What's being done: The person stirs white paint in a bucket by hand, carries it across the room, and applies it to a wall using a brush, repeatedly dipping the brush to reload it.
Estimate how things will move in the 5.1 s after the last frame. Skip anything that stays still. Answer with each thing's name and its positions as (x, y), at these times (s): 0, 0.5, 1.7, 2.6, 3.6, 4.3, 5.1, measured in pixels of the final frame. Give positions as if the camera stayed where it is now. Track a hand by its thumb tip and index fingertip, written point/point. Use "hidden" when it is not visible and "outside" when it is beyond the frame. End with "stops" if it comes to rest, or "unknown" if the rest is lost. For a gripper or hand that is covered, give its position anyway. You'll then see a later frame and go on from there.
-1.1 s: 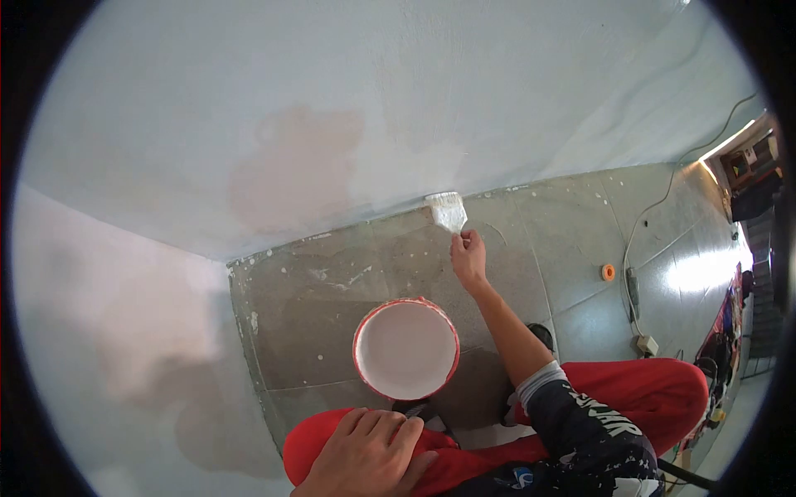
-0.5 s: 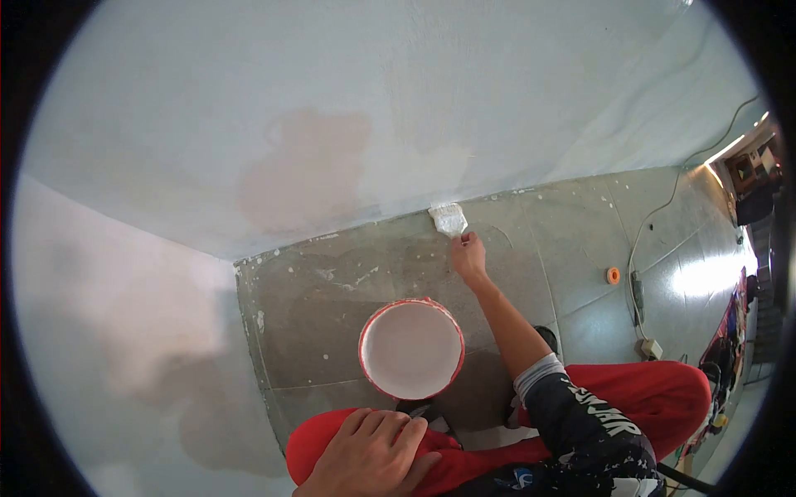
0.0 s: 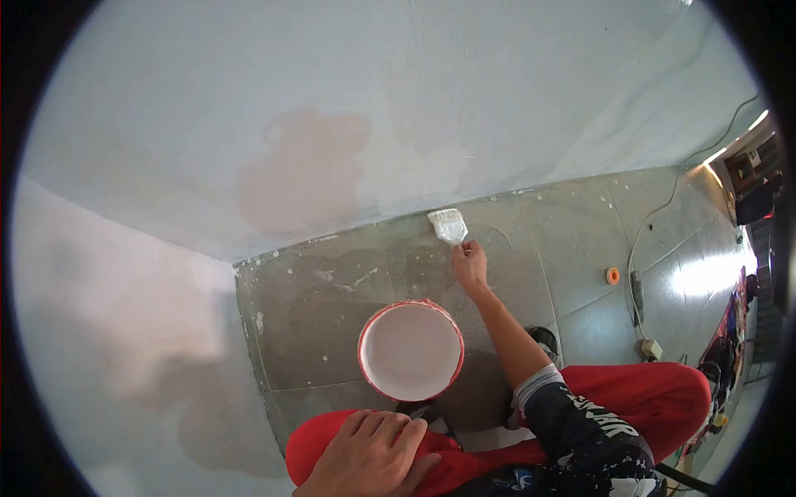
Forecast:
wide white paintbrush: (450, 229) (463, 198) (462, 186) (450, 225) (467, 223) (482, 162) (458, 170)
right hand: (457, 242)/(461, 247) (468, 222)/(470, 228) (465, 200)/(468, 209) (456, 236)/(458, 241) (473, 234)/(475, 240) (491, 187)/(489, 191) (466, 201)/(468, 203)

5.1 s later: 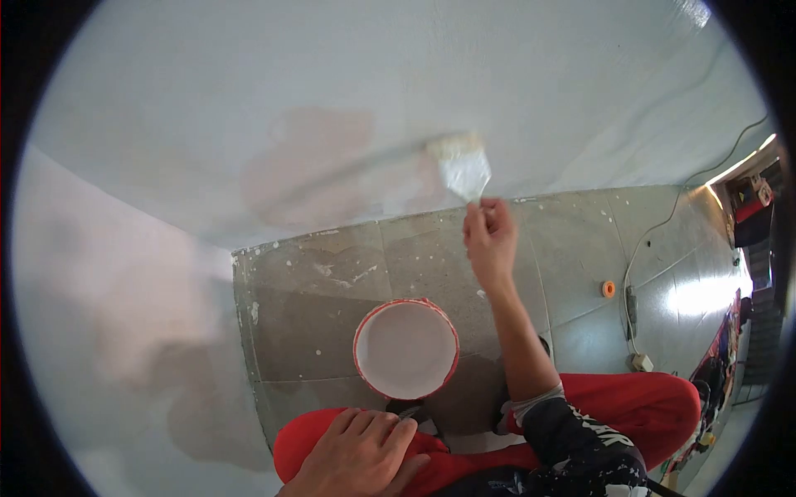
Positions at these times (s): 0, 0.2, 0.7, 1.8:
wide white paintbrush: (465, 173) (447, 228) (475, 148) (429, 215)
right hand: (472, 204)/(473, 207) (451, 244)/(454, 248) (481, 174)/(481, 183) (428, 229)/(430, 230)

